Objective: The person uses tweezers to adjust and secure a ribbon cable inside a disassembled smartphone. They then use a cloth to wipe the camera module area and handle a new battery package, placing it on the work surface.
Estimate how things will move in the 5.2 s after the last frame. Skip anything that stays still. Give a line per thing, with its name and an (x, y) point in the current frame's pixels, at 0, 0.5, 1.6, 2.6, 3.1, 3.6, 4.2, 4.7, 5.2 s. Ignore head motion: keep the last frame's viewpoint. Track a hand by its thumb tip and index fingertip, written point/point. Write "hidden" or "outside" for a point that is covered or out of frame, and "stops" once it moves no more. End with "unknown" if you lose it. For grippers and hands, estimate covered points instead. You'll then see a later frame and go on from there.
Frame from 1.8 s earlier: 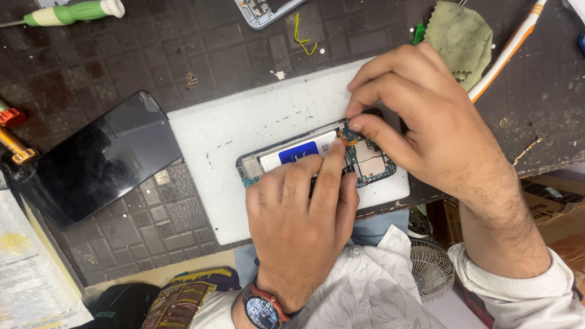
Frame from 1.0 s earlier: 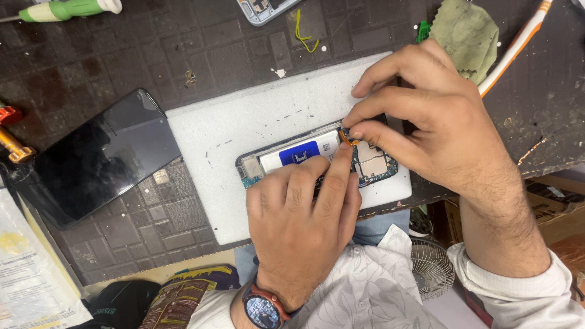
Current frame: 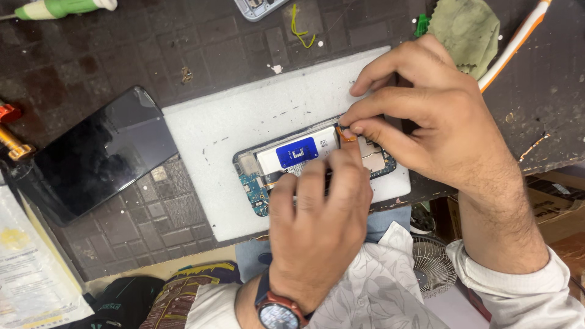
left hand: (355, 167)/(340, 138) (358, 174)/(347, 137) (329, 212)/(321, 184) (228, 228)/(229, 193) (282, 225)/(254, 177) (298, 217)/(273, 164) (353, 220)/(344, 154) (362, 226)/(354, 161) (327, 252)/(300, 234)
right hand: (354, 133)/(351, 118) (384, 91)/(396, 88) (434, 157)/(436, 152) (401, 179)/(386, 153) (394, 185)/(347, 161) (384, 182)/(342, 168) (401, 179)/(379, 145) (411, 179)/(405, 142) (436, 190)/(443, 161)

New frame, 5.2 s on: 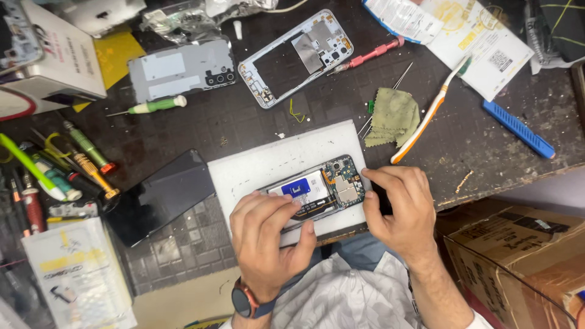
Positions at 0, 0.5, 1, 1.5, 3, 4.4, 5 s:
Combo LCD plastic packet: (78, 277) (78, 277) (78, 277) (78, 277) (80, 264) (199, 218) (407, 241)
left hand: (309, 221)/(293, 207) (296, 268)/(282, 277) outside outside (98, 275)/(4, 290) (171, 244)/(168, 216) (297, 217)/(314, 198)
right hand: (372, 191)/(369, 173) (395, 199)/(394, 189) (368, 211)/(358, 190) (338, 218)/(330, 194) (341, 203)/(336, 176) (351, 233)/(366, 193) (443, 250)/(446, 210)

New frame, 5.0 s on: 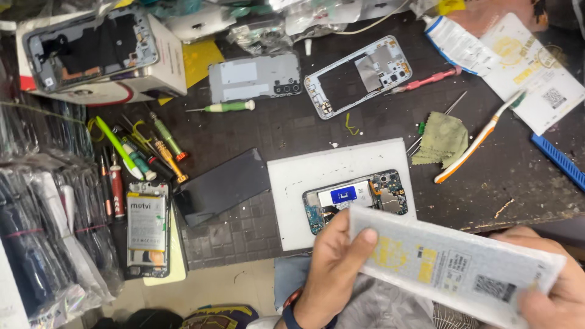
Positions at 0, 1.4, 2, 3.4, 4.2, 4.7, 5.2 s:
Combo LCD plastic packet: (452, 265) (112, 186) (140, 171) stops
white sleeve with yellow print and QR code: (7, 292) (7, 292) (7, 292) hidden (424, 251) (491, 299) (556, 290)
left hand: (371, 234)/(381, 219) (134, 228)/(117, 229) (171, 211)/(140, 187) (171, 260)/(128, 257) (394, 260)/(379, 225) (401, 255)/(410, 235) (377, 252)/(375, 225)
right hand: (489, 277)/(493, 244) (417, 282)/(451, 206) (396, 249)/(403, 210) (441, 242)/(431, 215) (437, 262)/(436, 237) outside/(522, 272) outside

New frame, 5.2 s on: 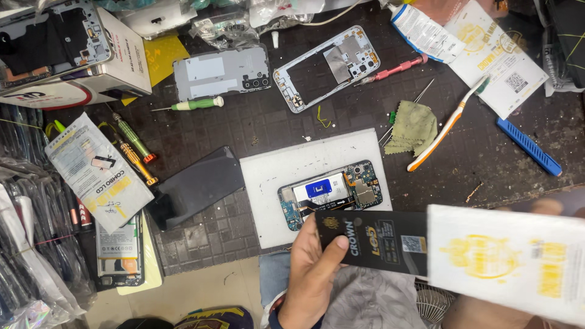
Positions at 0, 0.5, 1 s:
white sleeve with yellow print and QR code: (507, 260) (517, 102) (496, 65)
black Crown LCD panel: (373, 241) (348, 232) (358, 234)
left hand: (344, 238)/(343, 211) (307, 239)/(307, 215) (321, 245)/(319, 217)
right hand: (581, 264)/(569, 213) outside/(542, 98) (524, 138)/(513, 108)

